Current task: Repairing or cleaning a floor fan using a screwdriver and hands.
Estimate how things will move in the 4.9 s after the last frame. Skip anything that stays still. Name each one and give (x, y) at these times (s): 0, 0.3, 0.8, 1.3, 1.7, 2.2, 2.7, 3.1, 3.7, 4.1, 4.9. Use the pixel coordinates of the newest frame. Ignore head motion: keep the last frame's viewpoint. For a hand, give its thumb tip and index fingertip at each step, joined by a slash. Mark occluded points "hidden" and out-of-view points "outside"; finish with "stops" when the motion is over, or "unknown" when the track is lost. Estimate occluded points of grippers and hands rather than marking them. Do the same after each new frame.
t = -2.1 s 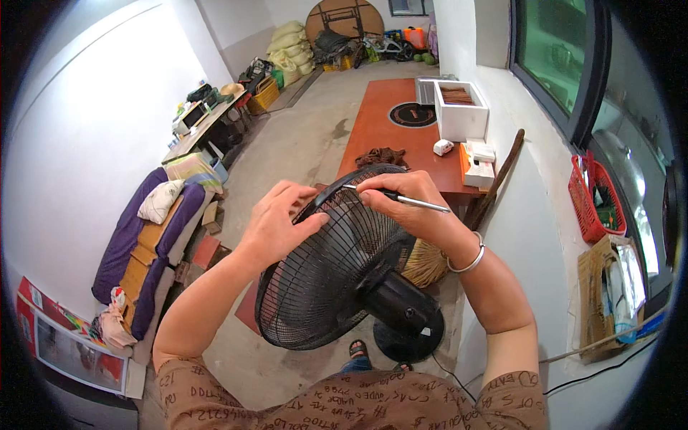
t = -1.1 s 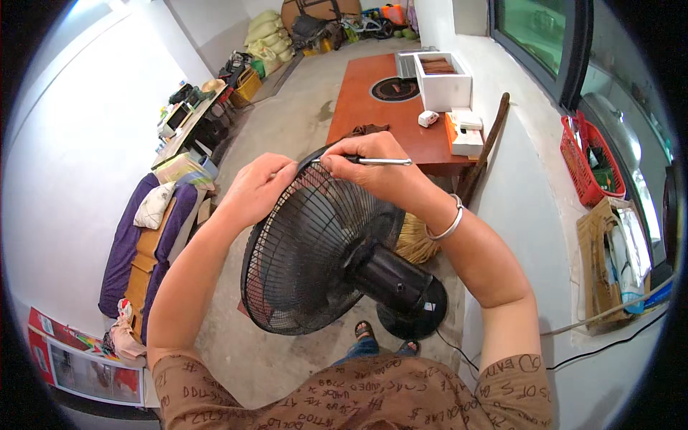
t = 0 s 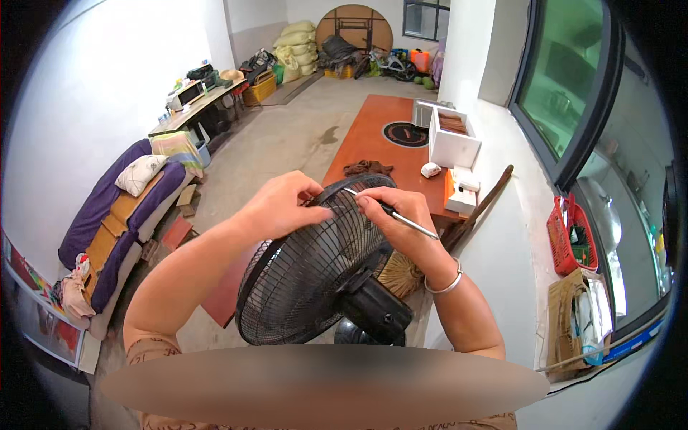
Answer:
black pedestal fan: (319, 266) (328, 266) (335, 263) (328, 273) (325, 269) (336, 265) stops
screwdriver with black grip: (389, 211) (387, 274) (366, 197) (368, 190) (374, 191) (379, 188) (423, 202) (399, 201) (371, 237) (373, 235) (377, 220)
left hand: (317, 207)/(318, 196) (325, 208)/(322, 194) (326, 208)/(326, 193) (290, 251)/(281, 231) (290, 243)/(286, 229) (291, 236)/(287, 223) (294, 223)/(289, 205) (320, 208)/(312, 190) (314, 200)/(310, 190) unknown
right hand: (363, 203)/(362, 198) (369, 240)/(360, 219) (355, 210)/(351, 181) (355, 207)/(347, 189) (362, 202)/(354, 187) (361, 196)/(355, 186) (443, 185)/(420, 193) (421, 193)/(400, 192) (361, 242)/(371, 230) (371, 241)/(372, 228) (378, 218)/(372, 210)

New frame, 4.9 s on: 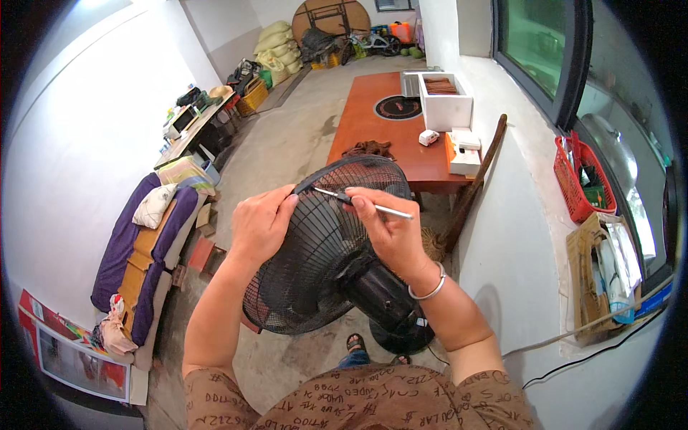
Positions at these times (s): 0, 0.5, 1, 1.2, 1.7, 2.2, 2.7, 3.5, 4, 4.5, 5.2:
screwdriver with black grip: (356, 201) (340, 187) (365, 212) (363, 210) (368, 205) (367, 206) (361, 203) (343, 175) (342, 152) (326, 145) (325, 146)
right hand: (355, 199)/(350, 192) (333, 185)/(337, 183) (364, 221)/(363, 207) (366, 221)/(363, 206) (383, 208)/(372, 196) (383, 209)/(371, 197) (375, 208)/(365, 195) (333, 177)/(326, 172) (327, 156)/(326, 157) (309, 149)/(322, 150) (311, 151)/(316, 151)

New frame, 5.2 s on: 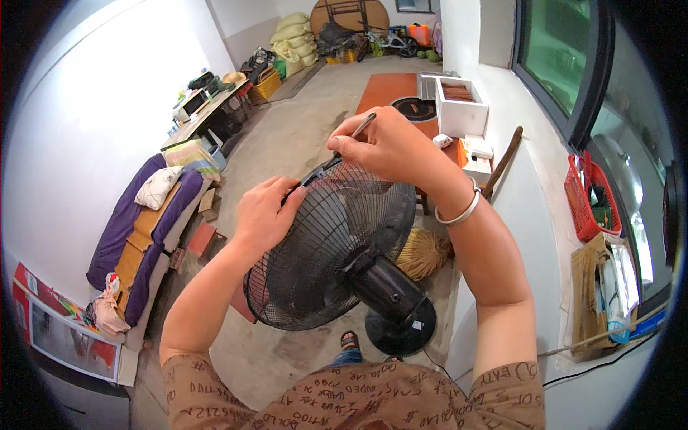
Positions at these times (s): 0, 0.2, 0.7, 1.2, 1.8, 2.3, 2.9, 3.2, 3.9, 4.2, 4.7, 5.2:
screwdriver with black grip: (348, 141) (345, 133) (332, 126) (325, 122) (325, 128) (320, 129) (312, 140) (314, 137) (329, 145) (311, 144) (294, 143) (288, 151)
left hand: (303, 191)/(296, 184) (305, 189)/(299, 182) (304, 188)/(300, 184) (299, 186)/(295, 182) (279, 213)/(273, 209) (277, 213)/(280, 210) (285, 203)/(287, 203) (287, 199)/(286, 199) (301, 181)/(298, 185) (302, 178)/(299, 179) (296, 179)/(293, 180) (288, 192)/(291, 179)
right hand: (334, 144)/(337, 145) (332, 136)/(339, 138) (315, 125)/(330, 134) (310, 123)/(321, 132) (309, 133)/(322, 141) (304, 133)/(314, 141) (296, 143)/(308, 146) (297, 137)/(310, 141) (310, 153)/(324, 152) (296, 148)/(309, 147) (281, 147)/(292, 149) (277, 143)/(284, 147)

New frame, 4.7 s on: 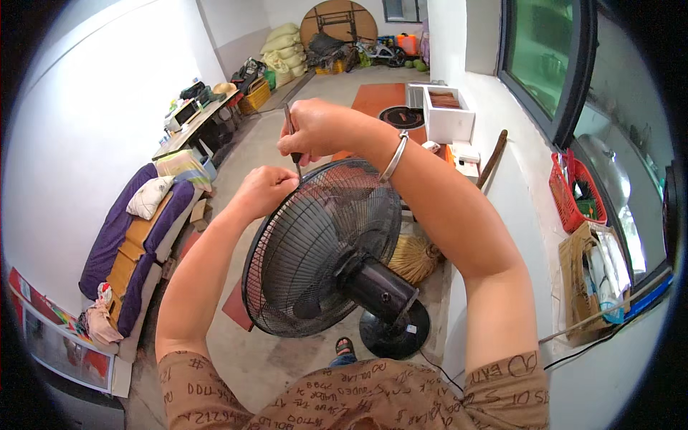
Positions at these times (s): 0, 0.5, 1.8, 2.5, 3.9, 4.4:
screwdriver with black grip: (295, 146) (289, 154) (230, 144) (334, 144) (356, 168) (352, 175)
left hand: (295, 182)/(291, 184) (287, 195)/(289, 183) (273, 186)/(271, 182) (285, 188)/(291, 181) (290, 200)/(295, 184) (290, 204)/(295, 185)
right hand: (283, 150)/(293, 152) (279, 146)/(285, 150) (264, 157)/(255, 153) (329, 131)/(322, 145) (368, 152)/(361, 159) (365, 155)/(358, 166)

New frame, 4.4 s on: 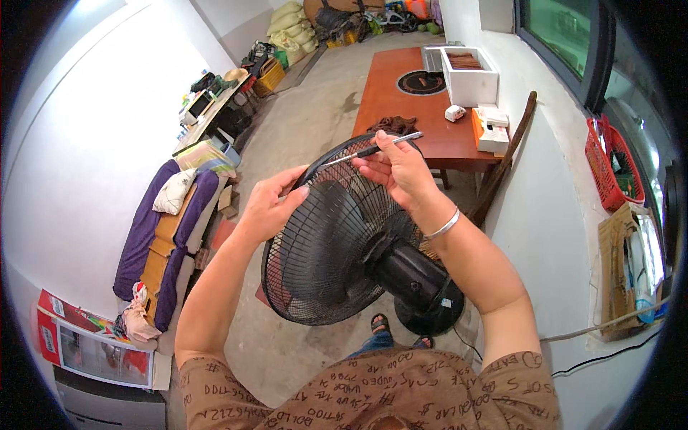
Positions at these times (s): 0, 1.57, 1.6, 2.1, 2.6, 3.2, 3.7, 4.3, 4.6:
black pedestal fan: (348, 234) (349, 235) (349, 236) (335, 244) (333, 248) (337, 242) stops
screwdriver with black grip: (370, 152) (368, 195) (366, 197) (394, 220) (346, 242) (329, 236) (320, 230) (311, 220) (308, 217)
left hand: (305, 191)/(309, 169) (302, 183)/(313, 173) (303, 181)/(314, 171) (314, 201)/(325, 168) (318, 201)/(329, 166) (309, 197)/(324, 165) (315, 193)/(328, 160) (322, 188)/(336, 161) (323, 179)/(338, 156)
right hand: (382, 129)/(376, 141) (371, 194)/(371, 191) (367, 198)/(367, 193) (376, 229)/(376, 216) (340, 267)/(345, 245) (327, 258)/(331, 228) (318, 246)/(328, 217) (298, 234)/(319, 209) (296, 234)/(316, 207)

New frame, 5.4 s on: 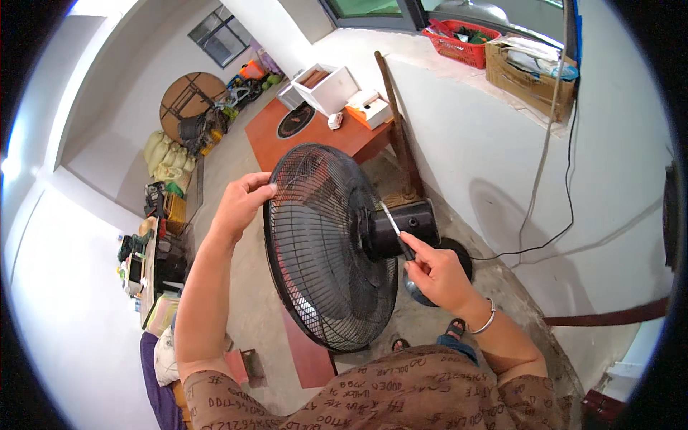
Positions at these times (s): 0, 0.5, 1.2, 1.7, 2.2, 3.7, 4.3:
black pedestal fan: (337, 244) (334, 238) (331, 231) (335, 225) (331, 230) (337, 254) (321, 269)
screwdriver with black grip: (406, 247) (425, 206) (422, 210) (422, 215) (423, 211) (380, 253) (343, 321)
left hand: (272, 188)/(276, 179) (259, 176)/(269, 178) (253, 181)/(260, 182) (257, 177)/(264, 180) (255, 185)/(261, 185) (276, 182)/(288, 173) (292, 228)/(298, 191)
right hand: (406, 267)/(402, 234) (425, 222)/(422, 197) (421, 224)/(417, 199) (423, 230)/(418, 206) (423, 228)/(419, 203) (387, 265)/(381, 247) (321, 330)/(336, 295)

